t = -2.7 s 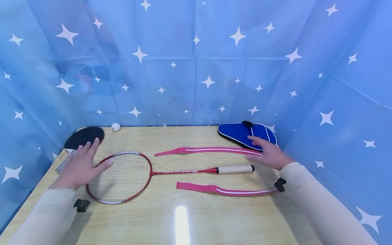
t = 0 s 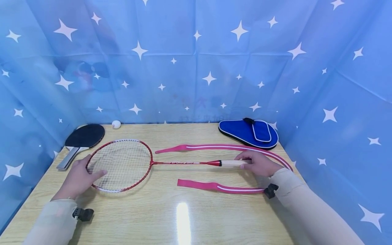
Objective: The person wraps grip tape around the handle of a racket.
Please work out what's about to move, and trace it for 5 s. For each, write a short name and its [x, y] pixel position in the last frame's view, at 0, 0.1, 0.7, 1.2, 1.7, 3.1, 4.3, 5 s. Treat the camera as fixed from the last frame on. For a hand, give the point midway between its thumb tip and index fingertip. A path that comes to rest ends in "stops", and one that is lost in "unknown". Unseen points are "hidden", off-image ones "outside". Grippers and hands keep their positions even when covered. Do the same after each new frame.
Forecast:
red and white badminton racket: [153, 163] [153, 162] [153, 149] [150, 147] [145, 145] [132, 135] [117, 129] [112, 124]
left hand: [101, 162] [101, 161] [96, 151] [91, 147] [86, 140] [95, 144] [142, 140] [143, 141]
right hand: [243, 165] [243, 164] [243, 163] [241, 167] [236, 174] [217, 172] [204, 173] [192, 177]

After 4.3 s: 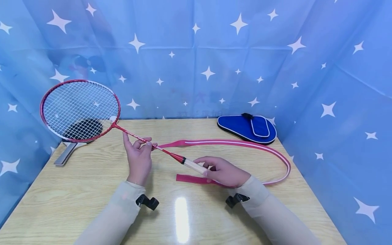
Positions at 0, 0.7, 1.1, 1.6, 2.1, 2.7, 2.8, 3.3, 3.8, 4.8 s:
red and white badminton racket: [115, 125] [110, 119] [112, 116] [112, 117] [111, 118] [110, 120] stops
left hand: [140, 136] [141, 137] [153, 143] [156, 145] [156, 146] [154, 147] stops
right hand: [203, 169] [190, 172] [189, 173] [188, 173] [188, 174] [188, 174] [188, 173] [202, 173] [204, 179] [204, 162]

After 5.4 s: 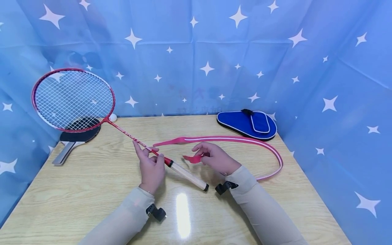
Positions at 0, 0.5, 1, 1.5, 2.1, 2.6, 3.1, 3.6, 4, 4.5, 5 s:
pink grip tape strip: [276, 152] [276, 153] [272, 153] [266, 153] stops
right hand: [202, 155] [203, 155] [202, 145] [189, 148] [182, 154] [179, 156] [175, 160] [177, 159] [178, 158] [176, 157] [175, 160]

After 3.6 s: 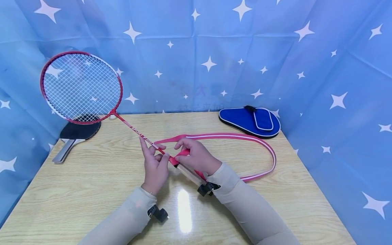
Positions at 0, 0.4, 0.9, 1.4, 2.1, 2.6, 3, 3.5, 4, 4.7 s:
red and white badminton racket: [114, 112] [114, 112] [113, 112] [116, 111] [116, 110] [119, 107] [119, 107] [122, 106] [124, 105] [118, 112]
left hand: [158, 144] [160, 144] [161, 145] [161, 145] [162, 145] [164, 145] stops

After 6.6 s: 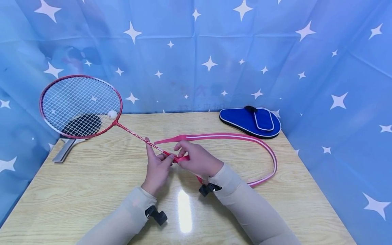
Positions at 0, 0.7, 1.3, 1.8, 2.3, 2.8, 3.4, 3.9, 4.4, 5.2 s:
right hand: [181, 158] [184, 158] [186, 159] [188, 161] [187, 161] [192, 158] [199, 151] [205, 146] [209, 149] [182, 153]

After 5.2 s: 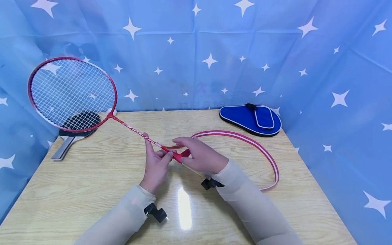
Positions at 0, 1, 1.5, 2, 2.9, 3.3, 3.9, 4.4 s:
right hand: [181, 150] [185, 156] [186, 152] [184, 152] [187, 154] [184, 156] [182, 158] [180, 159]

